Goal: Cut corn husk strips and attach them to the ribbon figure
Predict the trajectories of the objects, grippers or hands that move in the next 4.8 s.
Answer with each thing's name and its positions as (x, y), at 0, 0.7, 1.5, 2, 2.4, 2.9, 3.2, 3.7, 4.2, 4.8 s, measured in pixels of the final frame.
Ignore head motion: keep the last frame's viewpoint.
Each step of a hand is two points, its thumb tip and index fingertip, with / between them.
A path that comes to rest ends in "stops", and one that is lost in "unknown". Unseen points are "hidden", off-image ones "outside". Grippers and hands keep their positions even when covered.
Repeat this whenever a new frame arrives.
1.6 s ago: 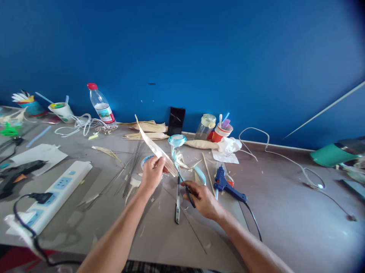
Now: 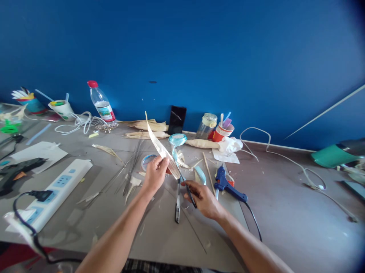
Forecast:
black-handled scissors: (185, 184) (185, 185) (187, 183) (193, 183) (187, 186) (186, 185) (185, 185) (185, 184) (185, 184) (189, 188)
pale corn husk strip: (161, 149) (167, 149) (163, 147) (170, 152) (163, 148) (164, 150) (164, 150) (163, 151) (166, 150) (170, 151)
right hand: (184, 195)/(180, 187) (185, 195)/(181, 189) (187, 191)/(183, 184) (195, 191)/(186, 182) (185, 197)/(181, 189) (184, 196)/(179, 189) (184, 195)/(179, 187) (183, 195)/(178, 187) (185, 193)/(180, 188) (192, 196)/(183, 194)

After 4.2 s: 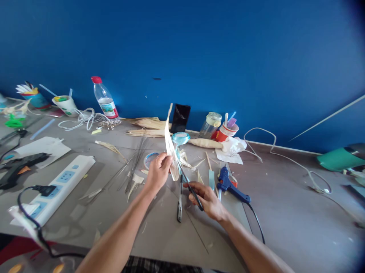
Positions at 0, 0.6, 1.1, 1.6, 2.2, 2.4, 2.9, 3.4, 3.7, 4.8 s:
pale corn husk strip: (170, 148) (174, 149) (175, 149) (176, 149) (175, 151) (176, 148) (180, 155) (184, 156) stops
left hand: (171, 157)/(172, 164) (170, 158)/(175, 160) (172, 158)/(176, 160) (173, 159)/(176, 159) (180, 168)/(183, 161) (179, 167)/(184, 161) (181, 166)/(181, 157) (182, 169)/(184, 165) (183, 167)/(182, 168) (183, 168)/(183, 168)
right hand: (188, 192)/(183, 187) (196, 196)/(186, 193) (195, 194)/(186, 192) (197, 195)/(186, 192) (196, 192)/(186, 187) (196, 193)/(186, 188) (195, 190)/(186, 184) stops

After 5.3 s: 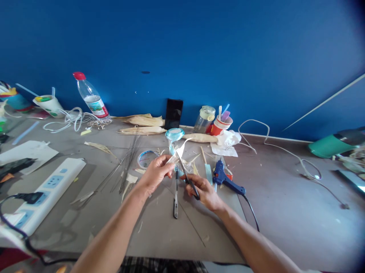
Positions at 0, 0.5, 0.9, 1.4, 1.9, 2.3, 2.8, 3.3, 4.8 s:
black-handled scissors: (186, 177) (186, 178) (185, 178) (186, 178) (197, 177) (194, 175) (198, 170) (192, 184) (189, 182)
pale corn husk strip: (177, 154) (171, 159) (170, 158) (170, 157) (170, 159) (181, 176) (184, 170) (175, 163) (177, 163)
left hand: (175, 165)/(175, 163) (174, 159)/(171, 164) (172, 158)/(170, 163) (170, 157)/(167, 162) (171, 160)/(172, 162) (184, 178)/(183, 181) (186, 172)/(188, 173) (175, 162)/(174, 164) (181, 165)/(180, 166)
right hand: (187, 185)/(179, 179) (184, 186)/(179, 180) (183, 185)/(178, 180) (183, 185)/(178, 180) (195, 181)/(189, 170) (186, 181)/(188, 168) (188, 176)/(192, 166) (188, 190)/(184, 179) (184, 185)/(181, 175)

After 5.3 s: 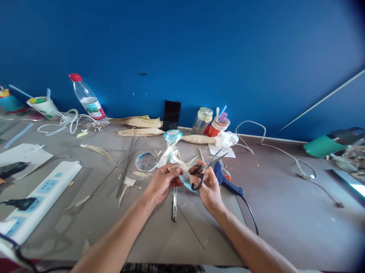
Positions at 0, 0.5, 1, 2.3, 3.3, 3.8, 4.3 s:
black-handled scissors: (203, 169) (203, 169) (202, 172) (183, 186) (185, 185) (182, 184) (182, 182)
pale corn husk strip: (181, 168) (187, 173) (178, 162) (176, 164) (174, 164) stops
left hand: (183, 169)/(181, 172) (185, 174)/(186, 177) (179, 169)/(177, 175) stops
right hand: (192, 175)/(196, 165) (193, 174)/(197, 164) (194, 175)/(194, 166) (179, 190)/(177, 182) stops

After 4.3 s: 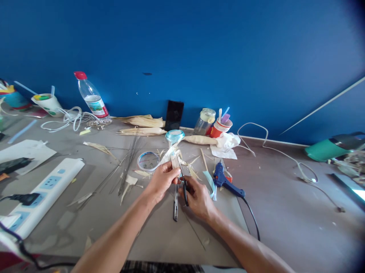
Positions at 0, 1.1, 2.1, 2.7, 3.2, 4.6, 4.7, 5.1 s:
black-handled scissors: (184, 182) (184, 182) (184, 183) (184, 181) (184, 181) (203, 171) stops
pale corn husk strip: (175, 163) (175, 163) (175, 164) (175, 162) (174, 162) (176, 163) (177, 164) (181, 169)
left hand: (181, 171)/(180, 173) (182, 171)/(177, 174) (182, 172)/(178, 173) (182, 170)/(177, 173) (182, 170)/(176, 173) (183, 169)/(183, 170) (184, 171)/(184, 170) (188, 174)/(186, 172)
right hand: (182, 190)/(179, 181) (182, 191)/(179, 182) (183, 191)/(181, 181) (183, 189)/(180, 180) (183, 188)/(179, 179) (199, 175)/(194, 167) (199, 175)/(195, 167) (198, 174)/(198, 166)

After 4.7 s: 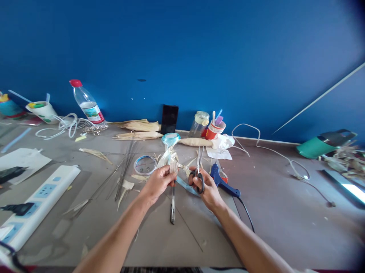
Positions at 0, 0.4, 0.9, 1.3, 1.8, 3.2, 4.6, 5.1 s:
black-handled scissors: (198, 173) (199, 172) (199, 173) (201, 171) (204, 171) (196, 173) (186, 192) (185, 191)
pale corn husk strip: (173, 167) (176, 172) (186, 182) (185, 179) (187, 173) (182, 174) (170, 167) (170, 166)
left hand: (179, 173)/(180, 172) (183, 177)/(182, 174) (188, 190)/(187, 188) (183, 180)/(182, 176) (186, 176)/(184, 176) (188, 178)/(188, 179) (176, 171)/(175, 174) (175, 171)/(175, 173)
right hand: (194, 177)/(190, 169) (193, 176)/(193, 168) (189, 180)/(193, 169) (192, 177)/(195, 168) (194, 175)/(197, 168) (187, 178)/(190, 170) (183, 198)/(178, 192) (181, 197)/(179, 194)

